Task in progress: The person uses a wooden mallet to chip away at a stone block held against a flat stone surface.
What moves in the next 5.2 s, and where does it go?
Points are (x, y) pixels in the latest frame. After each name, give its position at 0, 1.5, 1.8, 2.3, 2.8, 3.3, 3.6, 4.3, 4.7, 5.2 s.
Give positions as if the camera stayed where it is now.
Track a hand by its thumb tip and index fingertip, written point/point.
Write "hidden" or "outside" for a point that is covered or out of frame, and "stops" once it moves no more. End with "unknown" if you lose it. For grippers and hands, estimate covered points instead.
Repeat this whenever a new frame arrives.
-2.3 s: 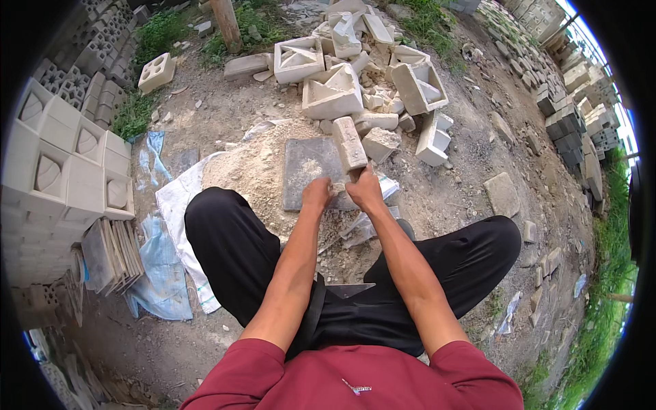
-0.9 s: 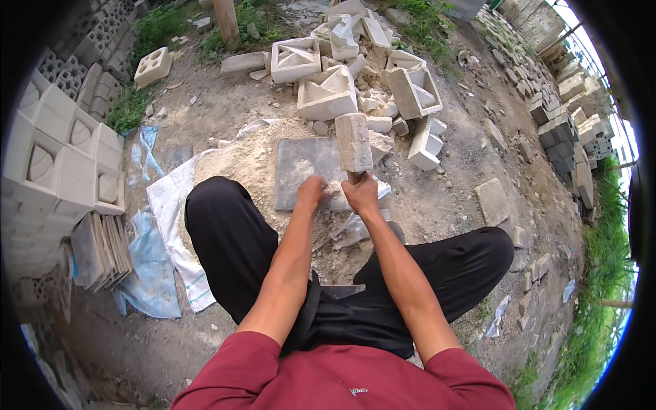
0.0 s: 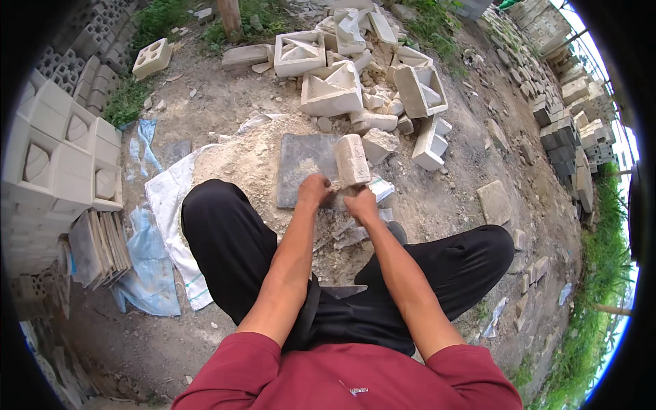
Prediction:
wooden mallet: (352, 163) (351, 147) (343, 167) (354, 168) (344, 164) (348, 149) (343, 169) (343, 163) (371, 163) (362, 153)
right hand: (345, 198)/(355, 191) (348, 183)/(360, 176) (348, 201)/(358, 192) (352, 202)/(365, 195) (342, 200)/(356, 192) (340, 188)/(354, 179) (345, 204)/(358, 196) (345, 200)/(355, 195) (357, 194)/(366, 198) (354, 185)/(364, 182)

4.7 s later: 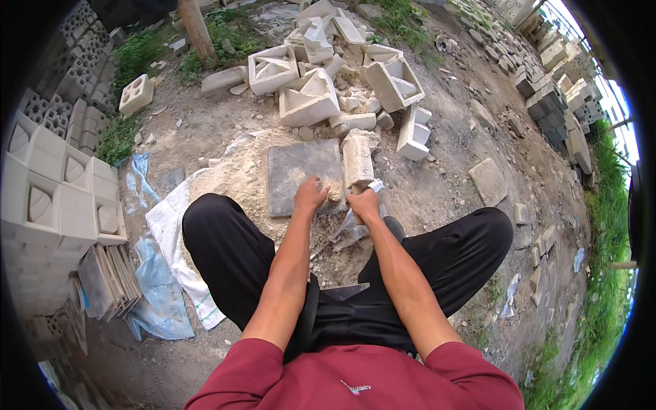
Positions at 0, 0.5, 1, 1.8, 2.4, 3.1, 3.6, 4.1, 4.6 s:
wooden mallet: (358, 162) (347, 153) (344, 160) (347, 142) (339, 153) (344, 154) (338, 146) (337, 149) (329, 155)
small beige stone chunk: (332, 190) (328, 183) (328, 184) (331, 186) (331, 184) (320, 187) (317, 186) (318, 186) (309, 181)
left hand: (332, 188)/(319, 184) (330, 185)/(319, 180) (322, 184)/(319, 185) (323, 186)/(322, 188) (326, 186)/(325, 183) (317, 193)/(316, 189) (317, 192)/(312, 189) (316, 192)/(313, 188) (310, 185)/(305, 182)
right hand: (349, 194)/(359, 197) (343, 185)/(353, 181) (342, 193)/(352, 191) (342, 174)/(352, 166) (338, 186)/(350, 177) (342, 189)/(355, 180) (336, 182)/(348, 173) (335, 186)/(344, 184) (331, 193)/(341, 186)

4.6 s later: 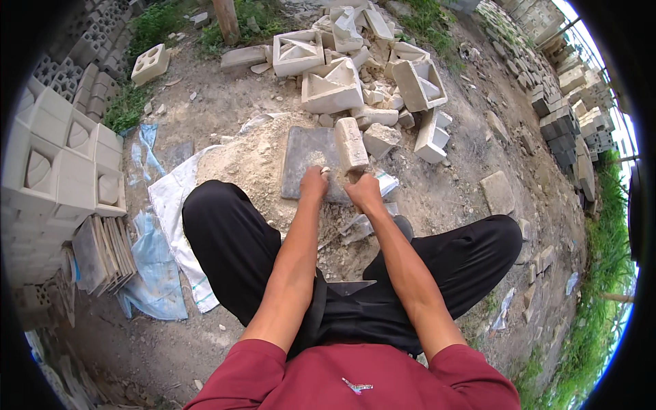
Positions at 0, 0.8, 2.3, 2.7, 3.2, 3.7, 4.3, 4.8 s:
wooden mallet: (351, 147) (363, 158) (382, 157) (379, 153) (354, 165) (357, 152) (348, 163) (356, 150)
left hand: (326, 174)/(321, 171) (326, 170)/(317, 169) (345, 189)/(348, 186) (346, 181)/(345, 175) (333, 176)/(330, 168) (325, 171)/(324, 166) stops
right hand: (348, 185)/(358, 180) (359, 190)/(371, 184) (368, 186)/(378, 191) (367, 184)/(377, 187) (352, 195)/(365, 188) (350, 186)/(363, 175) (348, 193)/(360, 184) (350, 187)/(364, 179)

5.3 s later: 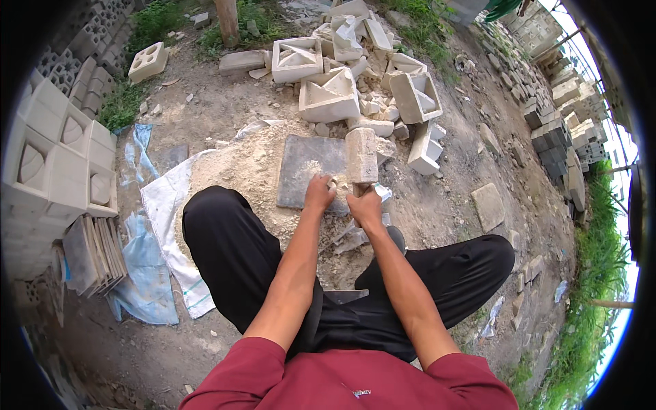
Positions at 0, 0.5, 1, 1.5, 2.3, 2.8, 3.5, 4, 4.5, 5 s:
wooden mallet: (361, 159) (360, 162) (358, 159) (356, 160) (348, 170) (351, 170) (347, 172) (368, 169) (365, 170) (374, 174)
left hand: (335, 188)/(331, 178) (337, 185)/(333, 180) (329, 186)/(325, 179) (325, 185)/(321, 179) (325, 186)/(324, 180) (326, 186)/(325, 180) (328, 186)/(327, 182) (344, 192)/(340, 184) (341, 191)/(343, 184) (344, 194)/(346, 190)
right hand: (349, 193)/(362, 187) (351, 196)/(364, 192) (346, 195)/(360, 191) (347, 198)/(358, 198) (345, 205)/(358, 201) (349, 206)/(360, 201) (349, 209)/(359, 208) (358, 202)/(369, 203) (353, 204)/(363, 206) (362, 207)/(372, 208)

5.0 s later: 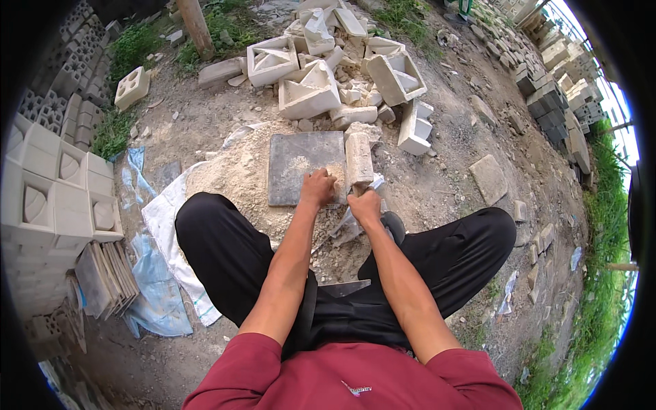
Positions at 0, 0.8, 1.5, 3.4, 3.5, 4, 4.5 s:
wooden mallet: (359, 161) (335, 147) (332, 162) (333, 155) (331, 149) (340, 148) (331, 157)
left hand: (332, 186)/(333, 182) (307, 182)/(299, 176) (302, 172)/(299, 173) (298, 190)/(288, 179) (298, 191)/(287, 182) (318, 190)/(300, 176) (305, 173)/(293, 169)
right hand: (351, 196)/(362, 196) (333, 185)/(345, 178) (335, 195)/(347, 187) (333, 194)/(345, 188) (329, 189)/(342, 180) (333, 186)/(347, 187) (332, 196)/(347, 185)

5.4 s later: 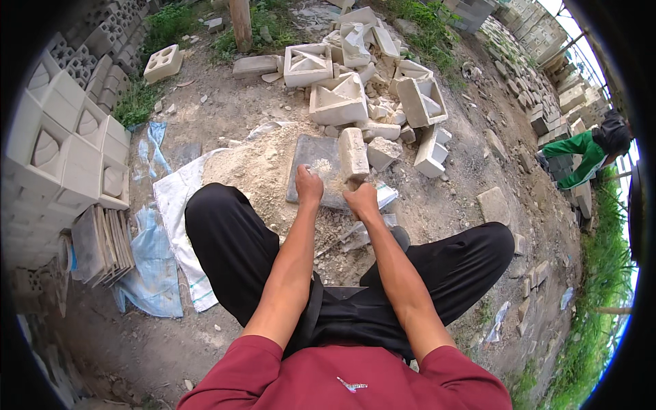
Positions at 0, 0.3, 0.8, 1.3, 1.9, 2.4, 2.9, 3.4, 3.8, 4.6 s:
wooden mallet: (354, 157) (341, 173) (357, 170) (363, 170) (355, 167) (346, 169) (380, 166) (358, 169) (367, 173) (375, 157)
left hand: (312, 172)/(306, 166) (309, 169)/(301, 161) (319, 172)/(314, 167) (328, 177)/(324, 173) (321, 172)/(317, 165) (321, 173)/(317, 168) (351, 183)/(348, 178) (336, 173)/(335, 169) (341, 174)/(340, 175) (343, 183)/(336, 178)
right hand: (347, 194)/(358, 189) (343, 207)/(356, 203) (357, 203)/(366, 202) (358, 204)/(371, 200) (351, 198)/(362, 197) (346, 201)/(357, 201) (366, 196)/(376, 199) (355, 204)/(367, 199) (360, 202)/(370, 201) (363, 190)/(375, 187)

